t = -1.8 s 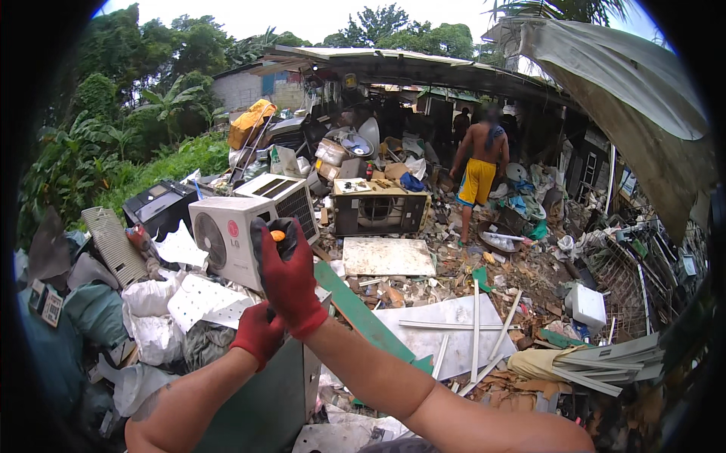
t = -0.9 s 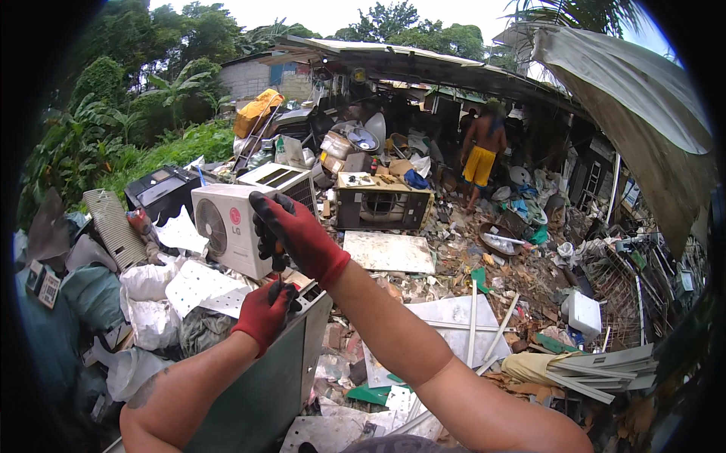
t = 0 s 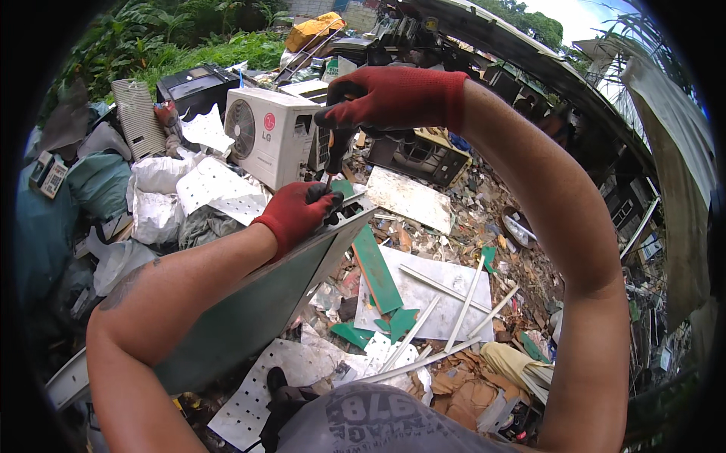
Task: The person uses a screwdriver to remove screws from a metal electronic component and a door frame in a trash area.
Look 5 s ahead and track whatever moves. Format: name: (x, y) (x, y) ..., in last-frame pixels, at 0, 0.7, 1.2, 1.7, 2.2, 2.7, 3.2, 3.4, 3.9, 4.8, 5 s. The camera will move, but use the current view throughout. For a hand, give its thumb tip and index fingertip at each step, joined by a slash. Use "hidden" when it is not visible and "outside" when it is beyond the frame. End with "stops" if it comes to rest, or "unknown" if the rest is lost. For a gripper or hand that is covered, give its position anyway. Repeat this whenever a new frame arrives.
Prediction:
black and orange screwdriver: (336, 156) (339, 160) (339, 156) (336, 148) (336, 115) (349, 114) (363, 120) (341, 147) (345, 112) (333, 157) (331, 158)
green panel with metal frame: (233, 319) (278, 294) (279, 292) (226, 320) (267, 306) (284, 292) (282, 298) (282, 294) (262, 281) (307, 286) (307, 289)
left hand: (335, 196)/(330, 205) (325, 199)/(327, 201) (332, 169)/(340, 153) (347, 172)/(355, 165) (323, 176)/(322, 165) (313, 189)/(319, 188) (318, 182)/(320, 192) (321, 173)/(321, 198) (310, 166)/(312, 176) (322, 187)/(319, 203) (322, 190)/(319, 205)
right hand: (323, 124)/(332, 107) (324, 138)/(332, 133) (344, 142)/(357, 130) (345, 142)/(340, 130) (315, 71)/(314, 99) (339, 89)/(339, 93) (349, 81)/(331, 103) (335, 77)/(321, 109) (339, 85)/(328, 93) (331, 128)/(337, 123) (323, 132)/(324, 126)

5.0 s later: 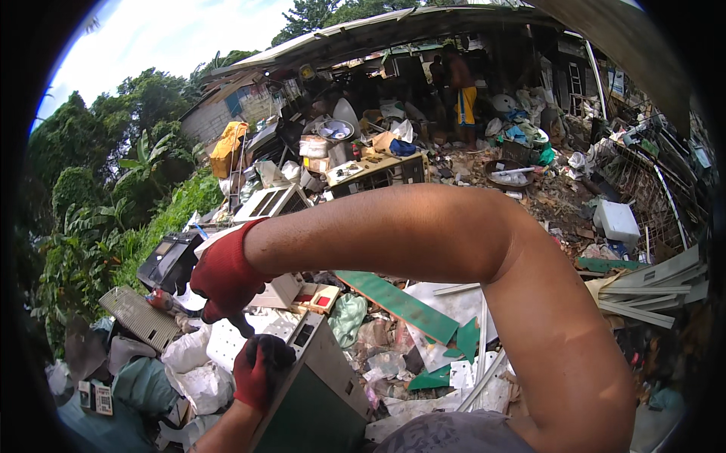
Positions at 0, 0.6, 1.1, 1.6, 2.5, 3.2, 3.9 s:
black and orange screwdriver: (242, 325) (239, 325) (241, 322) (242, 327) (244, 326) (275, 284) (318, 397)
green panel with metal frame: (306, 417) (302, 411) (303, 408) (291, 426) (290, 424) (305, 402) (319, 413)
left hand: (266, 340)/(276, 348) (264, 337)/(274, 342) (265, 335)/(276, 339) (267, 334)/(282, 337) (276, 373)/(277, 364) (275, 360)/(268, 357) (316, 403)/(324, 390)
right hand: (215, 319)/(223, 302) (225, 320)/(236, 306) (223, 317)/(233, 296) (230, 321)/(231, 300) (233, 318)/(228, 299) (286, 264)/(271, 249) (341, 410)/(328, 399)

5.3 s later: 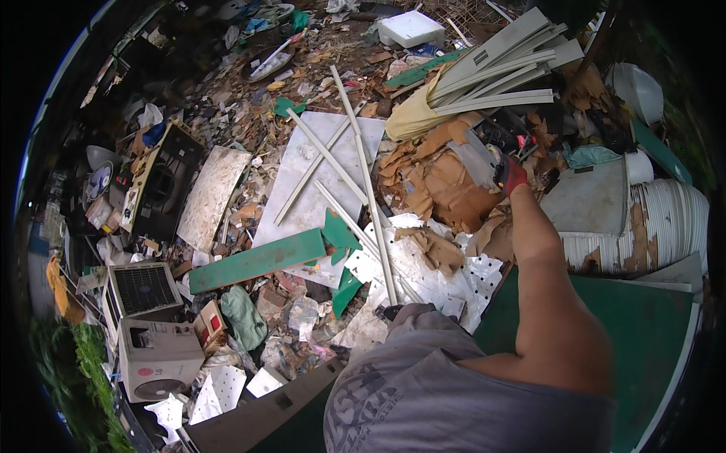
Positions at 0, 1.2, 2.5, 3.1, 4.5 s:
black and orange screwdriver: (499, 170) (334, 337) (192, 422) (224, 407) (205, 377)
green panel with metal frame: (278, 428) outside outside outside outside
left hand: outside outside/(182, 452) outside outside outside
right hand: (503, 155)/(501, 161) (350, 344)/(332, 338) (217, 431)/(206, 428) (252, 418)/(224, 419) (195, 389)/(193, 381)

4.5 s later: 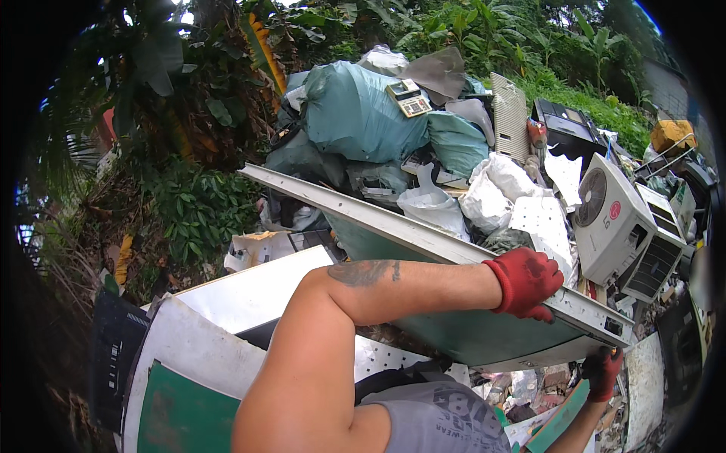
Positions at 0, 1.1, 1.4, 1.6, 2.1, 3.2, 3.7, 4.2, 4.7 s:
black and orange screwdriver: (601, 360) (567, 379) (488, 234) (433, 166) (430, 147) (464, 154) (463, 158) hidden (611, 318)
green panel with metal frame: (437, 297) (417, 236) (393, 198) (423, 213) (501, 259) (509, 259) (505, 259) (467, 250) (475, 242)
left hand: (541, 320)/(545, 282) (379, 151)/(389, 158) (384, 144)/(398, 147) (391, 161)/(408, 147) (383, 154)/(388, 157) (379, 163)/(389, 160) (380, 162)/(390, 161) (377, 172)/(389, 167) (375, 169)/(389, 160)
right hand: (608, 348)/(608, 336) (560, 386)/(576, 371) (481, 267)/(490, 221) (440, 189)/(436, 160) (440, 156)/(446, 140) (485, 138)/(490, 147) (485, 144)/(487, 151) unknown

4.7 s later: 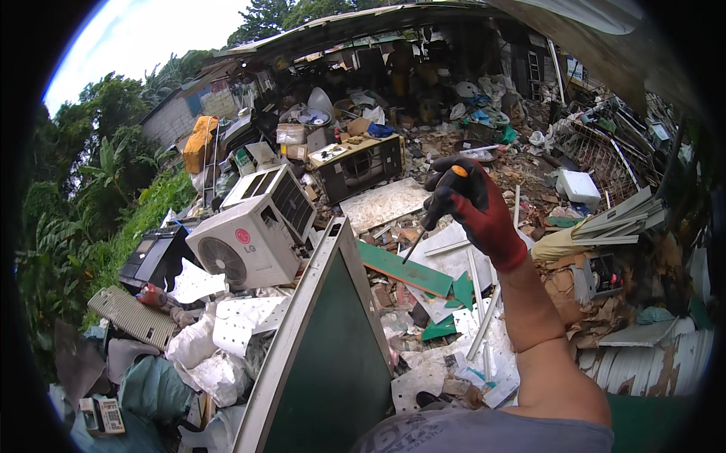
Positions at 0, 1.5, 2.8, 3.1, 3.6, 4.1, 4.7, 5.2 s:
black and orange screwdriver: (436, 212) (521, 161) (318, 329) (322, 331) (323, 330) (208, 377) outside outside
green panel with metal frame: (323, 368) (319, 370) (334, 376) (335, 375) (332, 379) (318, 385) outside outside
right hand: (447, 193)/(441, 166) (511, 163)/(530, 142) (300, 336)/(292, 306) (304, 339)/(295, 310) (307, 337)/(298, 310) (201, 387)/(170, 360) outside/(120, 443) outside/(116, 441)

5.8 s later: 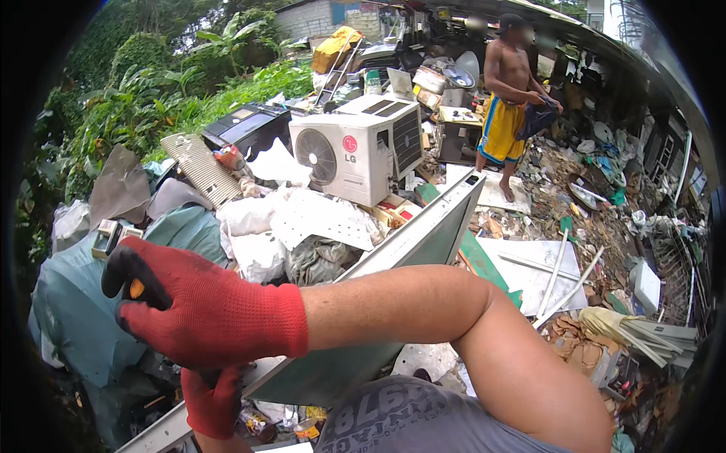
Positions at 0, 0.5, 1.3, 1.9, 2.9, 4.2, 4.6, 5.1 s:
black and orange screwdriver: (153, 304) (146, 308) (142, 287) (188, 314) (148, 319) (147, 317) (152, 303) (148, 283)
green panel with metal frame: (346, 351) (403, 303) (410, 290) (426, 289) (406, 291) (411, 296) stops
left hand: (232, 357)/(231, 348) (230, 368)/(224, 347) (235, 359)/(238, 349) (247, 360)/(258, 357) (233, 363)/(228, 343) (237, 363)/(239, 354) (236, 358)/(230, 337) (242, 356)/(239, 338)
right hand: (131, 315)/(127, 281) (106, 312)/(124, 285) (108, 278)/(131, 293) (132, 287)/(154, 311) (113, 329)/(127, 282) (107, 331)/(133, 321) (120, 321)/(139, 284) (113, 299)/(140, 298)

